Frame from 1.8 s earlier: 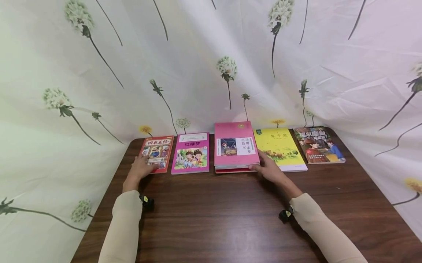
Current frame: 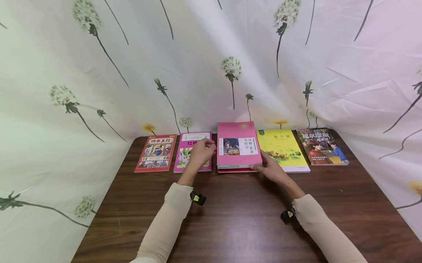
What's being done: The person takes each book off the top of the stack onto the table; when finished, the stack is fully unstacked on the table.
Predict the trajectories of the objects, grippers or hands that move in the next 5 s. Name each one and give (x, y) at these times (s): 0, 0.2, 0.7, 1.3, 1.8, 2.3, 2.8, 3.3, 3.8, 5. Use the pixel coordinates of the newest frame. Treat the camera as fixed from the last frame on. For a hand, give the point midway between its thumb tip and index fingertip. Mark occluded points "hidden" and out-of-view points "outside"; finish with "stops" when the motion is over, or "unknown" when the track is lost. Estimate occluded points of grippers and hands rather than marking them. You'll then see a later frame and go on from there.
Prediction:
large pink book with a white title band: (239, 144) (239, 144) (239, 144) (238, 144) (237, 144) (233, 145) (230, 147) (223, 145) (210, 144) (177, 153)
left hand: (206, 144) (210, 145) (215, 152) (214, 152) (214, 149) (213, 145) (207, 141) (201, 139) (187, 137) (159, 146)

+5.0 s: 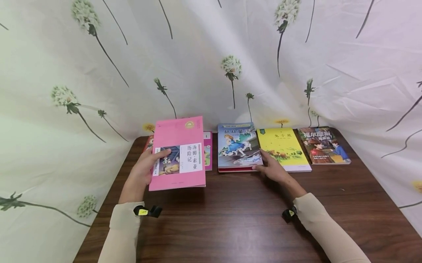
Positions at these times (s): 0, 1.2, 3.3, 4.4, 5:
large pink book with a white title band: (178, 153) (152, 180) hidden (137, 211) (134, 212)
left hand: (160, 147) (136, 169) unknown

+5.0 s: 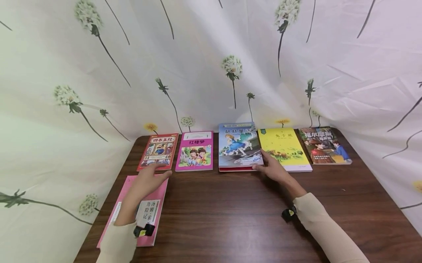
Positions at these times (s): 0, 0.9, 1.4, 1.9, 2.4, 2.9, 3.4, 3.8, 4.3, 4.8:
blue book with a girl in a blue dress: (240, 145) (240, 145) (240, 145) (231, 147) (231, 147) (230, 148) (227, 149) (225, 150) (223, 151) (217, 150)
left hand: (160, 168) (208, 145) (215, 150) (208, 152) (208, 150) (206, 147) (203, 144) (203, 145) (202, 145) (195, 144)

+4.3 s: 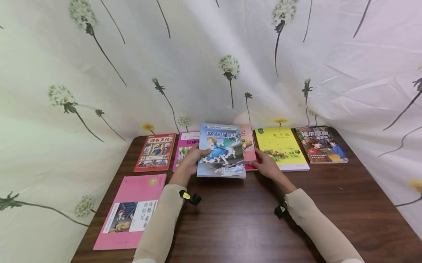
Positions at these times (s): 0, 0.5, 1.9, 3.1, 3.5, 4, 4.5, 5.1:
blue book with a girl in a blue dress: (221, 150) (215, 150) (185, 177) (186, 207) (189, 208) (187, 208) (189, 207) (192, 209)
left hand: (200, 145) (192, 144) (164, 169) (165, 197) (163, 199) (179, 202) (184, 206) (198, 165)

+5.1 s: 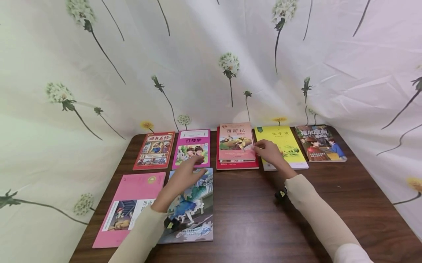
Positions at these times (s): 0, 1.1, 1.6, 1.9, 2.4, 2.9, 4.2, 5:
small salmon-pink illustrated book: (237, 142) (237, 142) (239, 141) (241, 141) (247, 140) (252, 147) (250, 190) (244, 202)
left hand: (198, 164) (216, 157) stops
right hand: (245, 146) (243, 144) (244, 145) (245, 140) (252, 138) (259, 145) (258, 189) (252, 201)

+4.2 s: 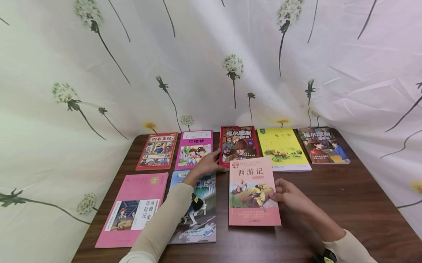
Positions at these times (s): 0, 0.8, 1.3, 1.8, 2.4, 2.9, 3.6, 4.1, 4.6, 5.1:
small salmon-pink illustrated book: (253, 191) (247, 203) stops
dark red Sherlock Holmes cartoon book: (239, 144) (239, 144) (239, 144) (239, 144) (239, 144) (239, 144) (238, 146) (241, 147) (245, 145) (250, 142)
right hand: (261, 191) (255, 202) (254, 200) (255, 190) (252, 145) (249, 141) (243, 147) (246, 147) (251, 141) (256, 134)

